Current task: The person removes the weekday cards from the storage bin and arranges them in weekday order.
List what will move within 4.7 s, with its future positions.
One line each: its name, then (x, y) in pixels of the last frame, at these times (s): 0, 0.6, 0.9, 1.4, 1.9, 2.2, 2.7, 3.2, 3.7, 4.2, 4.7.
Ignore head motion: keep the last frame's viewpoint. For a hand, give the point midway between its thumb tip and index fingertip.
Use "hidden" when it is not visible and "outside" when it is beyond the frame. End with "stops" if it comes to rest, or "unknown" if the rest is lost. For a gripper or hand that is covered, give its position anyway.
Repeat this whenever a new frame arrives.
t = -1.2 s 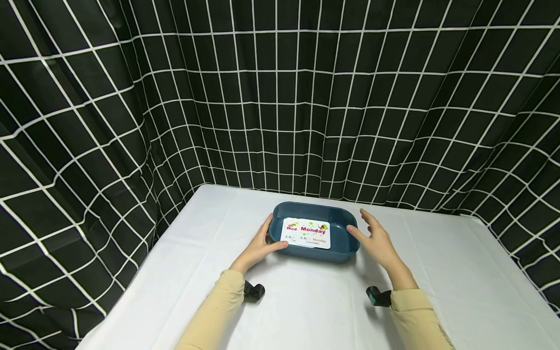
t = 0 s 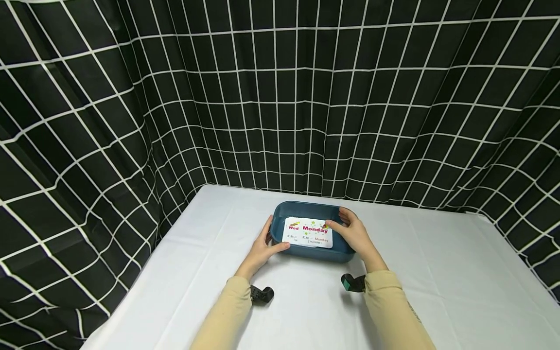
Monday flashcard: (316, 233) (316, 233) (316, 233) (316, 233) (316, 233) (315, 233) (316, 235) (316, 237) (319, 233) (321, 229) (338, 220)
right hand: (339, 215) (334, 216) (330, 218) (327, 222) (328, 227) (329, 228) (330, 231) (329, 233) (334, 227) (339, 217) (359, 209)

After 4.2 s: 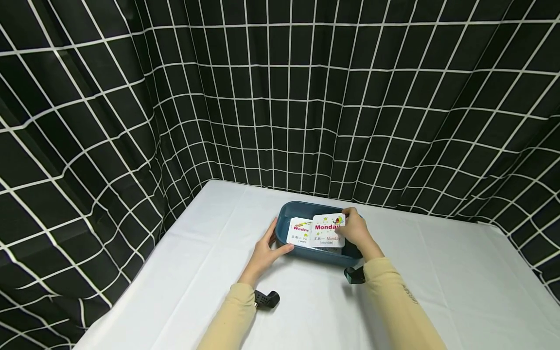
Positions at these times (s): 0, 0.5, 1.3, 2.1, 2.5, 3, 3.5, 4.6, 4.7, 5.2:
Monday flashcard: (328, 231) (347, 223) (397, 235) (386, 248) stops
right hand: (347, 221) (369, 213) (419, 227) (407, 240) (406, 243) (404, 241) (404, 244) (406, 239) (404, 237) (387, 220)

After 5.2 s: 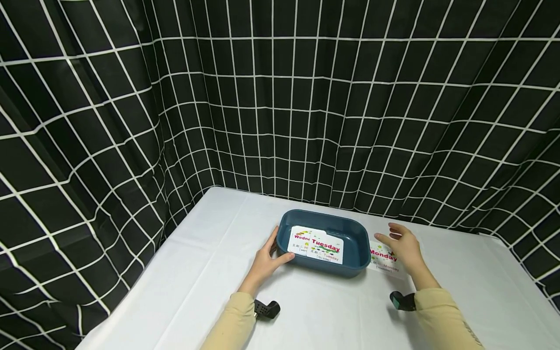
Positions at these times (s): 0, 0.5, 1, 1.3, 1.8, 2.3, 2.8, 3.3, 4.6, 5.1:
right hand: (389, 229) (367, 220) (349, 222) (342, 225) (341, 231) (340, 238) (339, 241) (340, 247) (342, 246) (340, 231)

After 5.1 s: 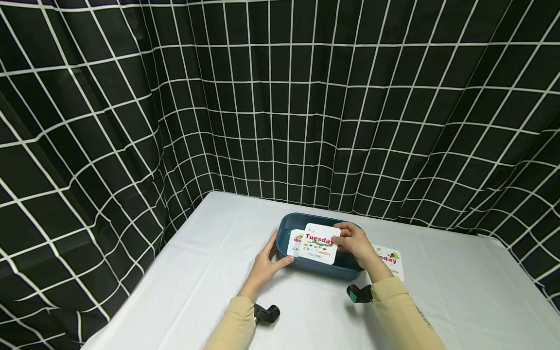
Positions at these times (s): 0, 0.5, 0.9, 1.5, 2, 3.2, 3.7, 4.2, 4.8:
Tuesday flashcard: (319, 243) (339, 242) (379, 246) (414, 256) (429, 268) (423, 270) stops
right hand: (339, 233) (361, 233) (403, 239) (440, 252) (452, 258) (448, 261) (448, 263) (451, 262) (441, 244)

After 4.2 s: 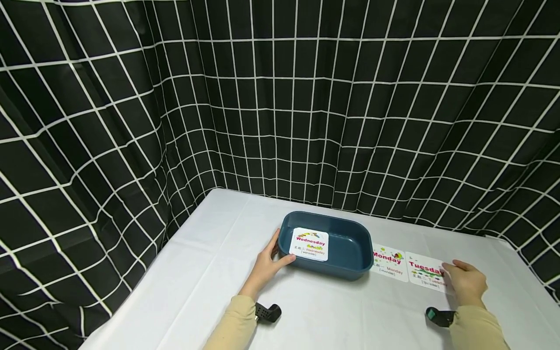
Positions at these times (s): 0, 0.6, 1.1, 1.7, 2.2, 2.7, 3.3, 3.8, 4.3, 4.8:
right hand: (457, 264) (447, 245) (404, 223) (355, 221) (332, 224) (327, 229) (326, 236) (326, 239) (328, 242) (330, 245)

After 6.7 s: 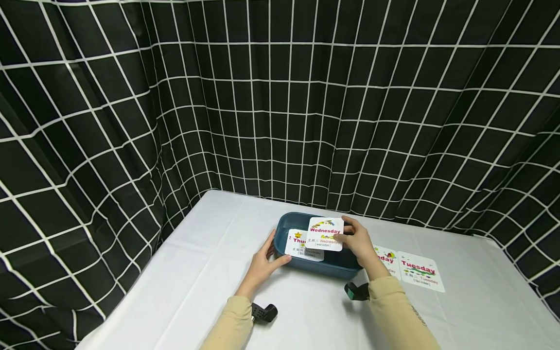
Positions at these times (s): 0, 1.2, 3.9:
Wednesday flashcard: (325, 234) (407, 255) hidden
right hand: (345, 226) (433, 251) unknown

